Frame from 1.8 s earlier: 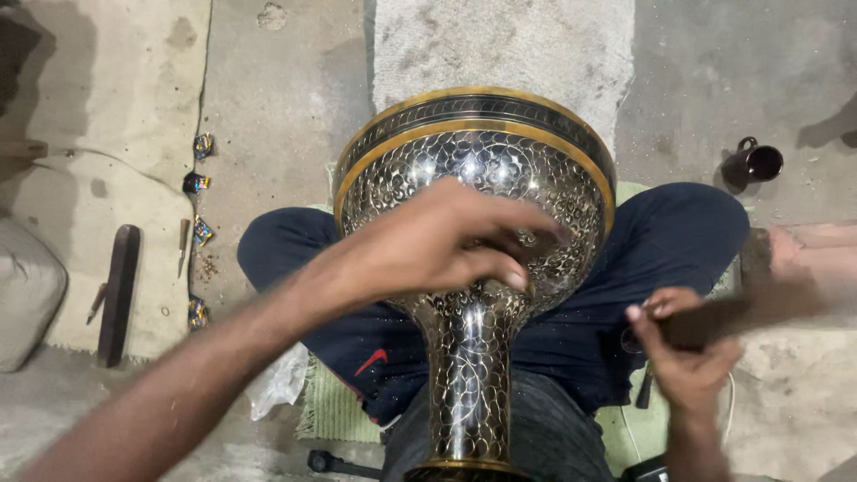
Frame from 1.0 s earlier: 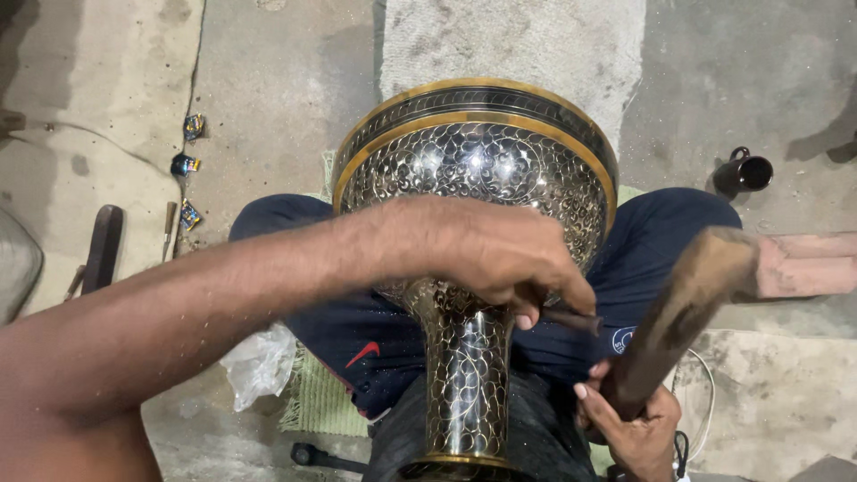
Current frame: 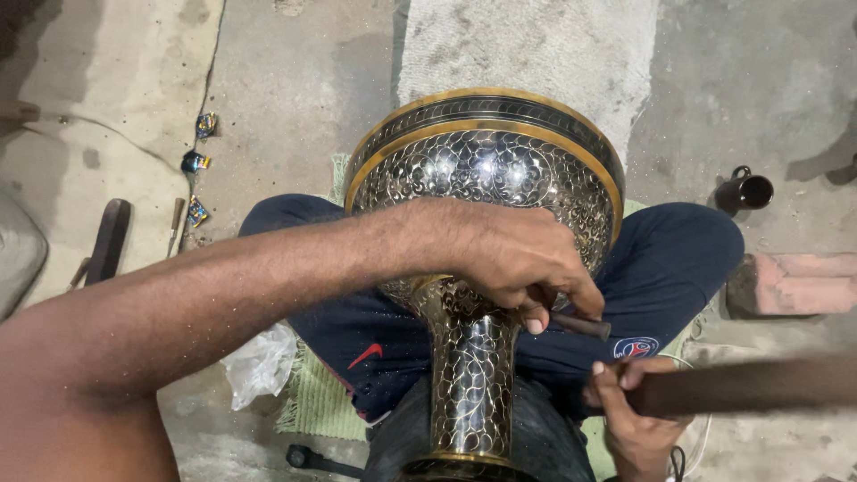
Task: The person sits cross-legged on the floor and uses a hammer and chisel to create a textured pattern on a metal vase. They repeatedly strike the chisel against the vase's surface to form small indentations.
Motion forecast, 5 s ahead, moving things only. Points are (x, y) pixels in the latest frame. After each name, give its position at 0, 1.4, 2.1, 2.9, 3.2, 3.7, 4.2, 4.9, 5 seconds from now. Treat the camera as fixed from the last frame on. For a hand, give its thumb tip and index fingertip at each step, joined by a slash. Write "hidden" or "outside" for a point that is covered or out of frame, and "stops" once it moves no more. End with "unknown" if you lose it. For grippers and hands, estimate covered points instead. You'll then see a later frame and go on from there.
small metal chisel: (573, 323) (579, 331) (574, 325) (573, 338) (573, 338) (577, 347) stops
wooden mallet stick: (743, 388) (729, 382) (752, 397) (708, 410) (745, 432) (644, 367) (730, 425) (632, 383) (732, 448)
left hand: (541, 343)/(598, 322) (548, 339)/(591, 332) (547, 342)/(588, 330) (547, 345)/(575, 340) (543, 345)/(565, 335) (543, 354)/(582, 352) (544, 364)/(571, 358) (543, 363)/(560, 360) (543, 362)/(562, 360)
right hand: (598, 370)/(621, 365) (581, 373)/(606, 373) (590, 379)/(616, 385) (575, 369)/(592, 378) (581, 370)/(602, 372) (565, 388)/(581, 382) (575, 379)/(596, 385) (583, 379)/(610, 376) (586, 378)/(609, 382)

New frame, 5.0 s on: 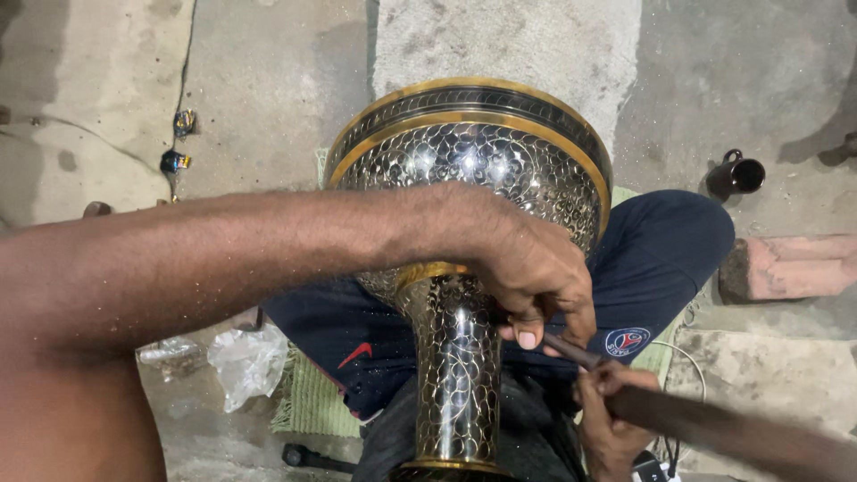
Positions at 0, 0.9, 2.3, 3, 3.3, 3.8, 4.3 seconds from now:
small metal chisel: (564, 347) (567, 349) (392, 228) (324, 433) (301, 442) (290, 430) (320, 434)
wooden mallet stick: (723, 435) (669, 379) (651, 411) hidden hidden hidden hidden
left hand: (530, 357)/(550, 354) (533, 358)/(551, 361) (425, 257)/(441, 211) (358, 424)/(336, 433) (319, 444)/(327, 434) outside/(322, 429) outside/(346, 428)
right hand: (577, 369)/(600, 373) (571, 366)/(593, 374) (644, 408)/(713, 420) (647, 475)/(616, 476) (674, 459)/(664, 470) (657, 463)/(651, 480) (657, 439)/(649, 463)

